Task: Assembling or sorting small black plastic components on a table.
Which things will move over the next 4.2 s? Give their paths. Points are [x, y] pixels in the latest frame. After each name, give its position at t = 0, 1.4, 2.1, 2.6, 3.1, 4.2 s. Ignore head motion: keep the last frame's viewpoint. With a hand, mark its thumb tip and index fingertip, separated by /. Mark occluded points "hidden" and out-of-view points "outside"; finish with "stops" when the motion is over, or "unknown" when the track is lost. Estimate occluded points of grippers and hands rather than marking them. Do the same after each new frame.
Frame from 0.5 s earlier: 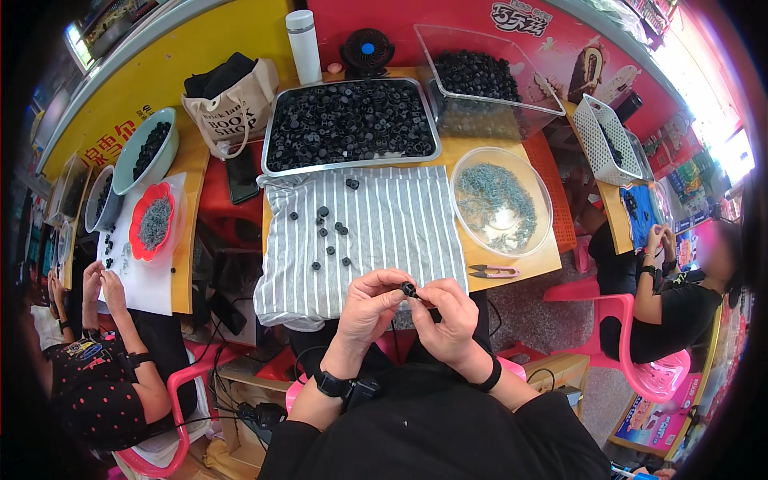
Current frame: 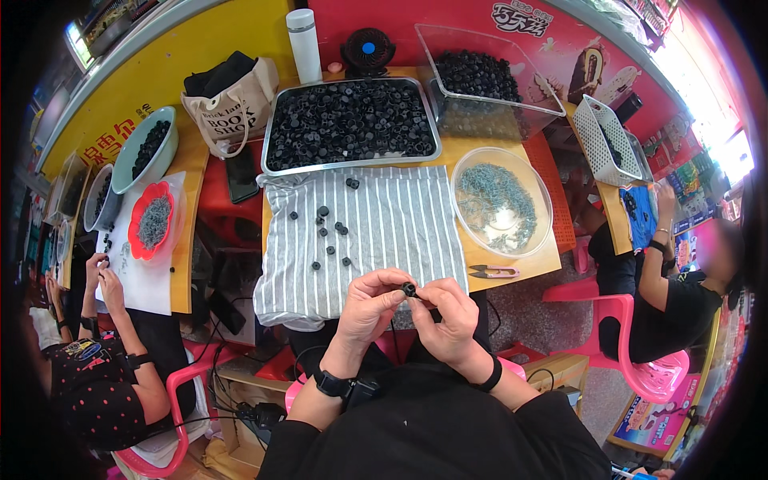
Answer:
left hand: [400, 295]/[404, 282] [400, 298]/[407, 286] [396, 294]/[405, 287] [390, 291]/[399, 279] [395, 295]/[403, 284] [369, 281]/[373, 277]
right hand: [414, 299]/[419, 293] [404, 302]/[417, 296] [411, 297]/[416, 300] [407, 296]/[407, 278] [458, 107]/[460, 95] [446, 274]/[443, 259]

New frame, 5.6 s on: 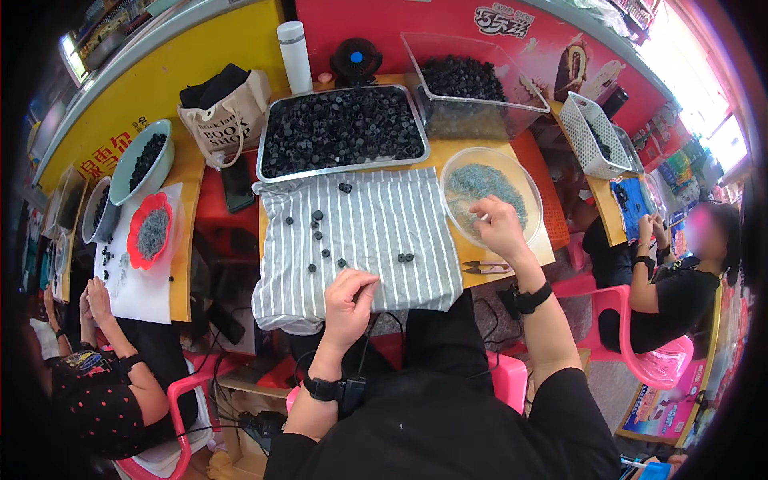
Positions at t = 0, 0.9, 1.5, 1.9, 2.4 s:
tiny grey spring: hidden [477, 208] [477, 207] [460, 233] [411, 275]
left hand: [374, 283]/[375, 280] [371, 288]/[372, 284] [372, 285]/[373, 282] [387, 284]/[390, 277] [403, 276]/[405, 280]
right hand: [477, 223]/[474, 213] [481, 210]/[482, 211] [480, 209]/[478, 209] [465, 234]/[464, 229] [422, 276]/[420, 270]

